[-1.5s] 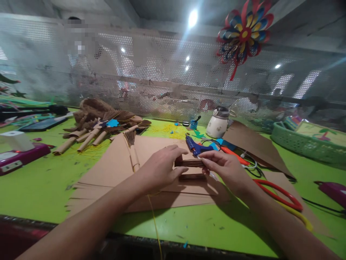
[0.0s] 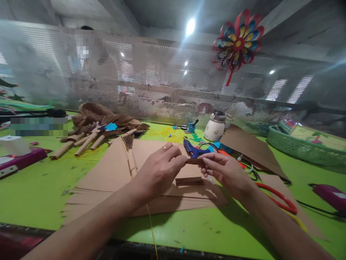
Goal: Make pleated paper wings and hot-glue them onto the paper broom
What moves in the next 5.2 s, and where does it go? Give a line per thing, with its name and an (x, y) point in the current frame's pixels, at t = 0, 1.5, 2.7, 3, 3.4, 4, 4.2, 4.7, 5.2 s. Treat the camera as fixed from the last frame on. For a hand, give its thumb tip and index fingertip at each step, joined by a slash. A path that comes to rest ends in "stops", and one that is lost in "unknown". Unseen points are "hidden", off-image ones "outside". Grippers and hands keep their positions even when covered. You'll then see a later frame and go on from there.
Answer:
pleated brown paper piece: (195, 162) (192, 166) (194, 168) (194, 168) (195, 169) (194, 170) (193, 171) (194, 170) (187, 179)
left hand: (183, 164)/(186, 164) (189, 166)/(191, 165) (188, 168)/(193, 170) (187, 168)/(191, 170) (190, 171)/(192, 172) (190, 174)/(191, 176) (198, 179)/(193, 180) (192, 176)/(192, 182) (193, 176)/(193, 189)
right hand: (205, 160)/(201, 159) (199, 166)/(196, 163) (200, 169)/(196, 159) (200, 170)/(196, 161) (200, 171)/(195, 161) (199, 171)/(194, 162) (199, 171)/(194, 162) (197, 170)/(194, 162) (198, 167)/(193, 162)

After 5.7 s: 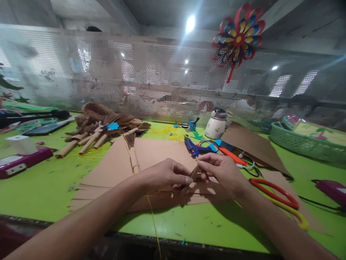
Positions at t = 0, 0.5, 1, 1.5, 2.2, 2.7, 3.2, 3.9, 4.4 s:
pleated brown paper piece: (192, 176) (191, 168) (190, 168) (191, 164) (186, 168) (186, 168) (188, 164) (188, 169) (188, 167)
left hand: (196, 183)/(196, 188) (193, 177)/(182, 176) (192, 178)/(184, 176) (184, 171)/(184, 169) (178, 166)/(179, 170) (178, 165)/(179, 167) (181, 164)/(184, 167) (184, 169)/(181, 177) (183, 175)/(182, 177)
right hand: (198, 163)/(196, 163) (197, 164)/(196, 160) (198, 162)/(197, 159) (202, 159)/(200, 157) (208, 155)/(208, 162) (204, 159)/(203, 165) (200, 164)/(196, 158) (197, 171)/(194, 172) (197, 169)/(196, 175)

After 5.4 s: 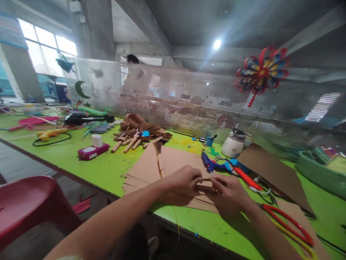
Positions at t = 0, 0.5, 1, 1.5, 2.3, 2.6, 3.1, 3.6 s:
pleated brown paper piece: (205, 180) (208, 175) (211, 172) (207, 173) (205, 168) (209, 171) (208, 172) (209, 168)
left hand: (201, 192)/(198, 186) (207, 182)/(203, 186) (214, 173)/(212, 177) (208, 169)/(208, 172) (205, 162)/(203, 165) (206, 165)/(204, 168) (208, 163)/(206, 167) (211, 164)/(209, 168)
right hand: (212, 182)/(214, 191) (212, 177)/(206, 177) (213, 171)/(212, 165) (210, 177)/(207, 169) (209, 177)/(207, 172) (206, 177)/(206, 180) (207, 175)/(210, 183) (215, 167)/(214, 173)

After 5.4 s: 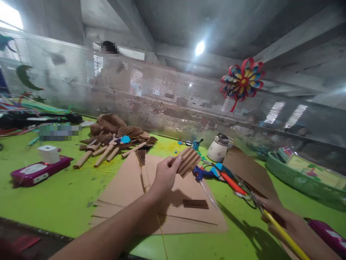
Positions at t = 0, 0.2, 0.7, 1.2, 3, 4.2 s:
pleated brown paper piece: (187, 162) (184, 153) (183, 153) (184, 154) (188, 162) (190, 162)
scissors with red and yellow handles: hidden (232, 197) (197, 191) (197, 191) (200, 193) hidden
left hand: (183, 157)/(184, 160) (178, 152)/(181, 152) (178, 150)/(181, 154) (179, 152)/(182, 153) (184, 157)/(186, 162) (185, 160)/(183, 170)

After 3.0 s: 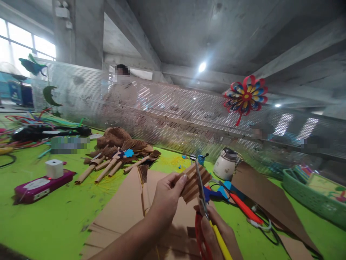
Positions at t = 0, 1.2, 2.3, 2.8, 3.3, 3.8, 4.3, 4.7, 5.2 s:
pleated brown paper piece: (194, 182) (196, 183) (197, 187) (198, 188) (197, 188) (195, 192) (207, 222) (196, 215) (193, 215)
pleated brown paper piece: (192, 233) (192, 233) (192, 233) (192, 233) (192, 233) (192, 233) (192, 233) (192, 233) (206, 236)
scissors with red and yellow handles: (208, 224) hidden (211, 226) (211, 226) (212, 226) (218, 221) (278, 252) outside outside
left hand: (189, 177)/(191, 183) (190, 180)/(189, 192) (194, 184)/(192, 197) (194, 185)/(193, 197) (194, 184)/(194, 195) (194, 185)/(196, 192) (207, 210)/(208, 207) (196, 204)/(198, 204) (191, 198)/(194, 196)

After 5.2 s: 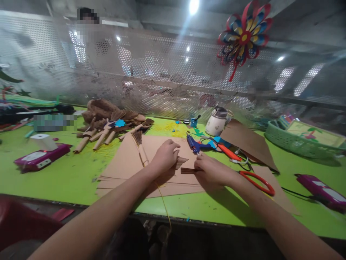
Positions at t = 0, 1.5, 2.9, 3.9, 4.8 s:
pleated brown paper piece: (181, 161) (162, 152) stops
pleated brown paper piece: (189, 171) (201, 150) (201, 146) (197, 145) (193, 152)
left hand: (179, 151)/(183, 149) (195, 158)/(189, 157) (196, 158)/(195, 158) (197, 151)/(198, 150) (194, 150)/(196, 158)
right hand: (198, 171)/(198, 173) (200, 152)/(199, 158) (208, 147)/(205, 154) (194, 163)/(189, 162) (195, 158)/(195, 163)

